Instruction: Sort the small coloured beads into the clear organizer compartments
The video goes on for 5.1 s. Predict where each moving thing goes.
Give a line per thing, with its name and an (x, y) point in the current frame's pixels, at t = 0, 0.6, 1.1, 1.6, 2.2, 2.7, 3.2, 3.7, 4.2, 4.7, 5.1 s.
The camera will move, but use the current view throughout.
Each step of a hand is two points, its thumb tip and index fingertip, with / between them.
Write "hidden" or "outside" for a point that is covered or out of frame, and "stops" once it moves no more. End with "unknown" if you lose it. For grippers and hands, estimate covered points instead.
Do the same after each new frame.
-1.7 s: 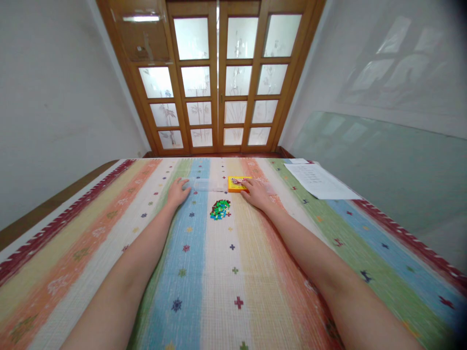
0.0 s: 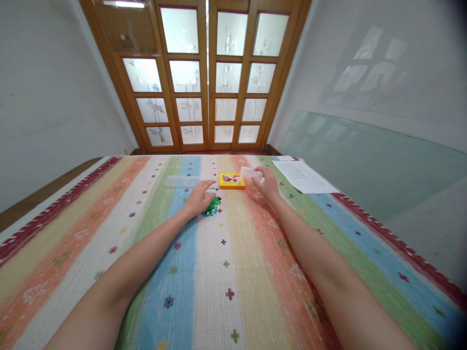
clear pinkish plastic box: (251, 174) (217, 188) (224, 189) (223, 185) (226, 183) (255, 181) stops
left hand: (214, 194)/(217, 182) (218, 194)/(213, 177) (222, 202)/(218, 176) (214, 191)/(208, 173) (213, 192)/(207, 172) (210, 194)/(211, 181) (211, 195)/(215, 188) (221, 203)/(224, 195) (223, 203)/(225, 195) (224, 203)/(226, 195) (221, 198)/(224, 195)
right hand: (254, 179)/(254, 172) (221, 194)/(217, 188) (231, 180)/(229, 175) (224, 190)/(221, 186) (227, 190)/(224, 191) (261, 186)/(260, 187) (256, 183)/(255, 184) (233, 190)/(228, 178) (234, 188)/(227, 179) (236, 178)/(233, 175) (241, 163)/(238, 158)

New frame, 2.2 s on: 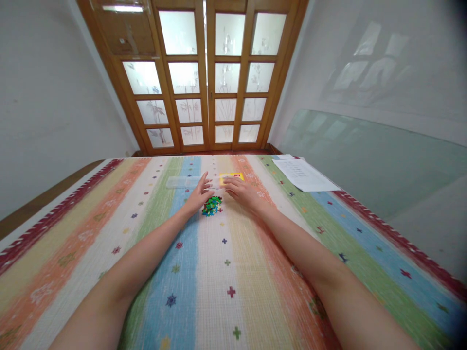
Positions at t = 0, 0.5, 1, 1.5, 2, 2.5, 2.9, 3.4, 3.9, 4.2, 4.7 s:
clear pinkish plastic box: (225, 183) (255, 180) stops
left hand: (213, 192)/(207, 172) (210, 193)/(211, 181) (212, 195)/(215, 188) (222, 203)/(224, 195) (223, 202)/(225, 195) (224, 203)/(226, 195) (221, 198)/(224, 194) (212, 191)/(213, 189) (205, 189)/(206, 179) (209, 189)/(208, 176) (212, 192)/(209, 174)
right hand: (228, 190)/(224, 191) (262, 185)/(260, 186) (256, 182)/(255, 183) (234, 189)/(228, 178) (234, 187)/(228, 178) (236, 177)/(233, 174) (241, 163)/(238, 158) (223, 177)/(222, 177) (212, 189)/(211, 181) (211, 189)/(209, 183) (218, 179)/(215, 177)

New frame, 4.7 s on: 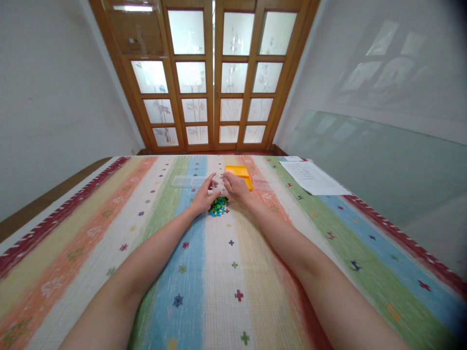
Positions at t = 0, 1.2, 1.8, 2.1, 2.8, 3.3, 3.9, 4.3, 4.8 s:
clear plastic box: (198, 181) (198, 181) (198, 181) (198, 181) (199, 182) (205, 184) (207, 184) (216, 182) (218, 183)
left hand: (219, 193)/(216, 174) (212, 188)/(204, 170) (199, 186)/(201, 176) (198, 189)/(198, 177) (198, 189)/(198, 177) (207, 187)/(205, 172) (208, 186)/(205, 169) (206, 191)/(212, 174) (207, 186)/(213, 182)
right hand: (225, 180)/(222, 177) (215, 192)/(213, 191) (221, 187)/(220, 189) (221, 187)/(222, 191) (222, 188)/(220, 186) (213, 189)/(211, 183) (216, 184)/(215, 185) (227, 175)/(225, 174) (229, 171)/(226, 172)

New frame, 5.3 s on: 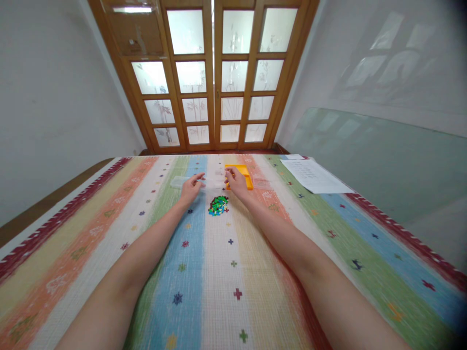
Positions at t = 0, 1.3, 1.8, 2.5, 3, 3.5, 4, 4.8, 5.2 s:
clear plastic box: (214, 181) (199, 176) stops
left hand: (201, 183)/(204, 174) (213, 194)/(216, 185) (212, 191)/(215, 186) (213, 187)/(216, 187) (212, 188)/(215, 188) (211, 187)/(215, 187) (210, 186)/(214, 179) (211, 187)/(214, 187) (212, 187)/(214, 187)
right hand: (227, 172)/(225, 171) (251, 187)/(251, 182) (249, 188)/(250, 187) stops

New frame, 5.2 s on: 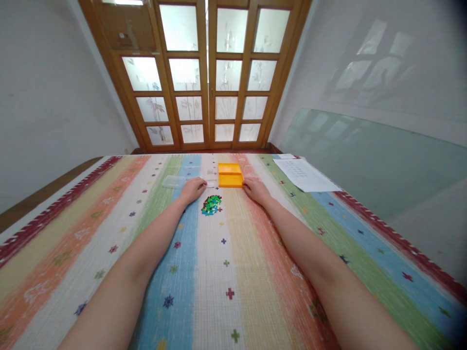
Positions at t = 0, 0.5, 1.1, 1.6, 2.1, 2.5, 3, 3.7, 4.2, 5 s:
left hand: (205, 187)/(207, 186) (204, 186)/(207, 186) (204, 186)/(207, 186) (205, 186)/(207, 187) (205, 185)/(207, 186) (203, 186)/(205, 179) (202, 186)/(203, 185) (202, 186)/(203, 186) (204, 186)/(203, 187) (170, 190)/(173, 179)

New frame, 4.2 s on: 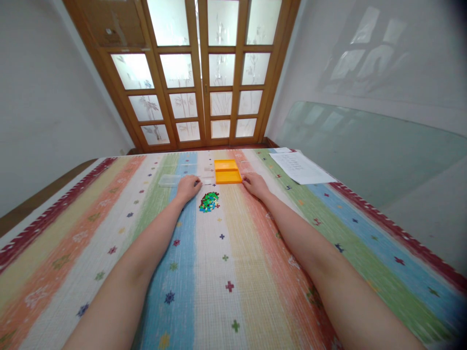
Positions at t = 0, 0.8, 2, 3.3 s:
clear plastic box: (169, 180) (165, 183) (204, 188) (164, 179)
left hand: (201, 184)/(200, 185) (167, 189)/(169, 179) (211, 193)/(203, 180) (163, 181)/(162, 173)
right hand: (243, 182)/(242, 182) (243, 179)/(242, 179) (217, 193)/(210, 189) (229, 181)/(226, 178)

